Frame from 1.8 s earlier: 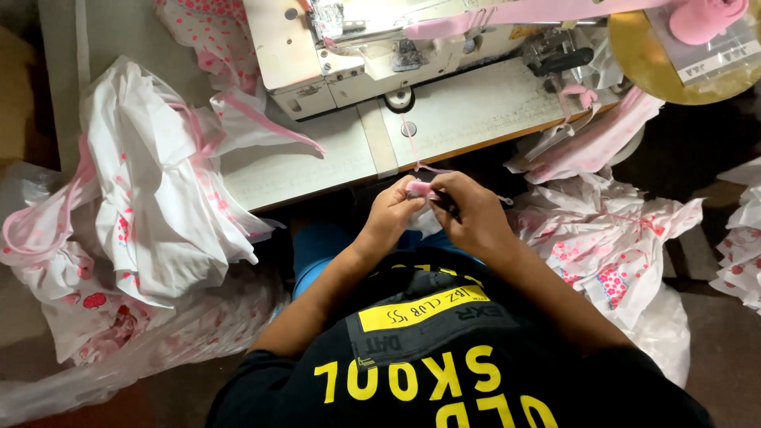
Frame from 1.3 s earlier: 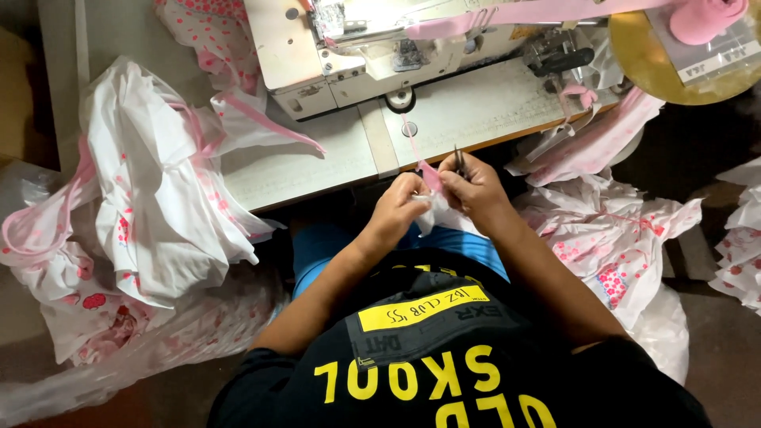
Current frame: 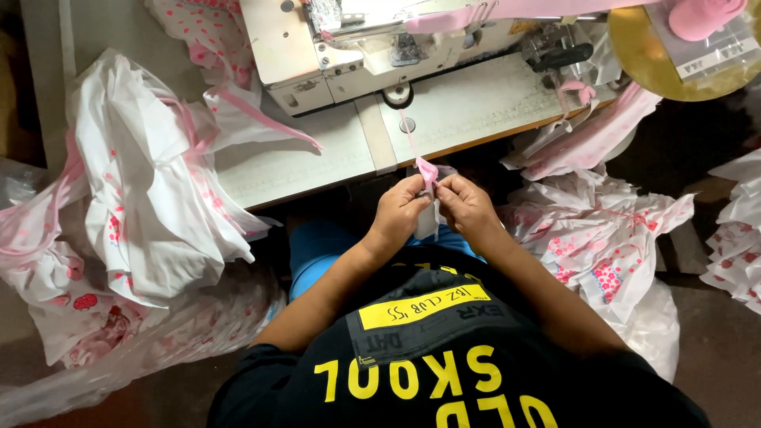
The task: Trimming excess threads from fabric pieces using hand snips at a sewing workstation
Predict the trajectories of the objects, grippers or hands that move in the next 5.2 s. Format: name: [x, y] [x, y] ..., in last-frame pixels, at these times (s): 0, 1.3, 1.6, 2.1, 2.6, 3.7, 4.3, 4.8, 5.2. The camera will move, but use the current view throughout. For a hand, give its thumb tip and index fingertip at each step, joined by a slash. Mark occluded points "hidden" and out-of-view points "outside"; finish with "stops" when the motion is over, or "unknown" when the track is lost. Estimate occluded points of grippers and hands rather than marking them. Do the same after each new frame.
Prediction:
blue thread snips: [438, 188] [434, 191] [467, 173] hidden hidden [503, 104] stops
white and pink floral fabric piece: [428, 214] [424, 216] [444, 209] [386, 209] [364, 217] [320, 145] [321, 155] [345, 143] [328, 115]
pink binding scrap: [427, 171] [422, 173] [461, 153] hidden hidden hidden hidden hidden hidden
left hand: [429, 196]/[434, 196] [426, 199]/[429, 191] [449, 251]/[460, 240] [325, 178]/[322, 177] [362, 178]/[366, 147] [275, 29]/[270, 21] [329, 92]/[320, 65] [317, 57]/[307, 34] [298, 130]/[278, 114]
right hand: [439, 189]/[433, 194] [435, 193]/[431, 198] [479, 157]/[474, 162] [546, 213]/[555, 214] unknown

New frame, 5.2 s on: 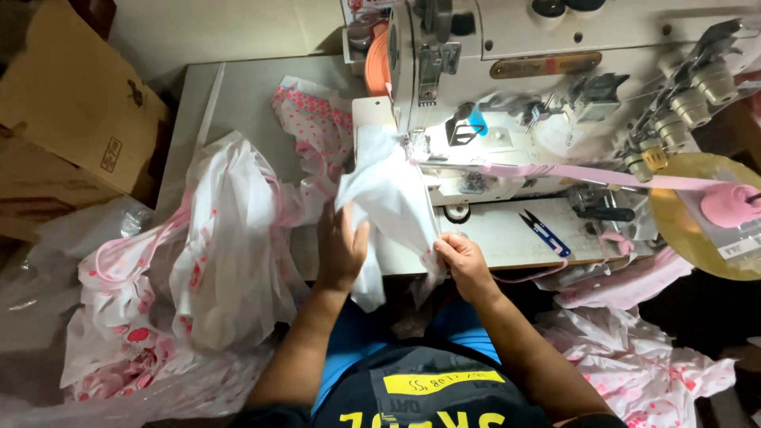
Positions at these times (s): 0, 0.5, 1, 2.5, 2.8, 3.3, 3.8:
white and pink floral fabric piece: [392, 214] [391, 182] [397, 198] [385, 205] [385, 205] [381, 170] [366, 163]
left hand: [366, 222]/[354, 206] [364, 148]/[362, 127] [385, 267]/[390, 270] [360, 260]/[383, 231] [331, 237]/[357, 230] [368, 163]/[374, 136] [402, 224]/[410, 194]
right hand: [437, 243]/[434, 249] [422, 216]/[419, 220] [452, 270]/[446, 260] [425, 220]/[425, 218] [432, 225]/[437, 229] [418, 207]/[413, 207] [422, 215]/[429, 209]

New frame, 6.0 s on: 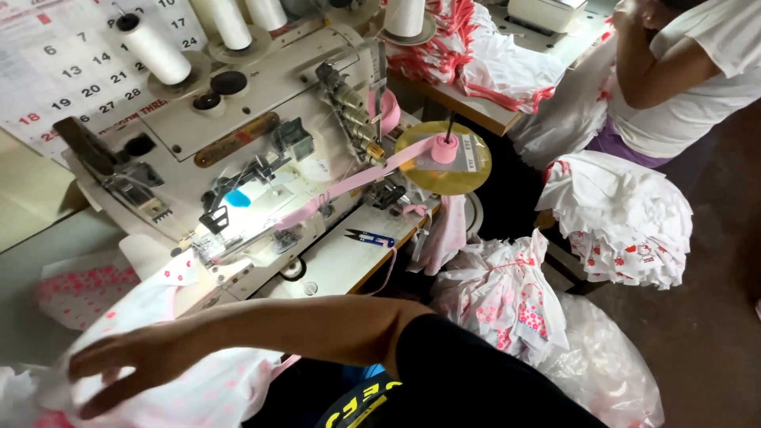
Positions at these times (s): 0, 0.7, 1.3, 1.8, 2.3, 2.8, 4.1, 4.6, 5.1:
white and pink floral fabric piece: [167, 333] [171, 374] [183, 349] [221, 322] [202, 306] [206, 308] [231, 303] [234, 316] [191, 309]
right hand: [104, 412]/[70, 389] [234, 389]/[224, 355] [229, 347]/[223, 348] [291, 301]/[290, 305] [275, 286]/[268, 302] [269, 305]/[271, 307] [251, 302]/[244, 292] [279, 306]/[277, 293] [243, 279]/[235, 279]

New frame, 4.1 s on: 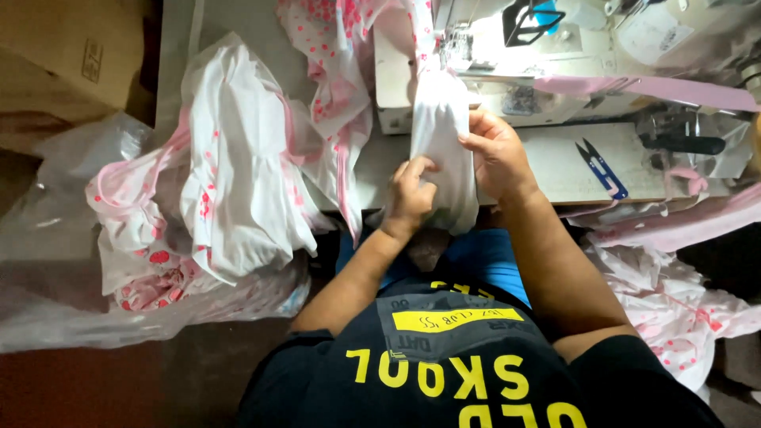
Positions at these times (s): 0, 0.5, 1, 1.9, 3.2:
white and pink floral fabric piece: [438, 125] [431, 140] [408, 105] [367, 29] [367, 29]
second white floral fabric piece: hidden hidden hidden [256, 159] [391, 188]
left hand: [433, 178]/[434, 163] [404, 196]/[416, 186] [386, 93]/[399, 96] [263, 128]/[256, 121] [422, 103]/[434, 81]
right hand: [454, 139]/[456, 124] [470, 161]/[478, 148] [465, 110]/[459, 104] [325, 108]/[317, 66] [449, 173]/[444, 181]

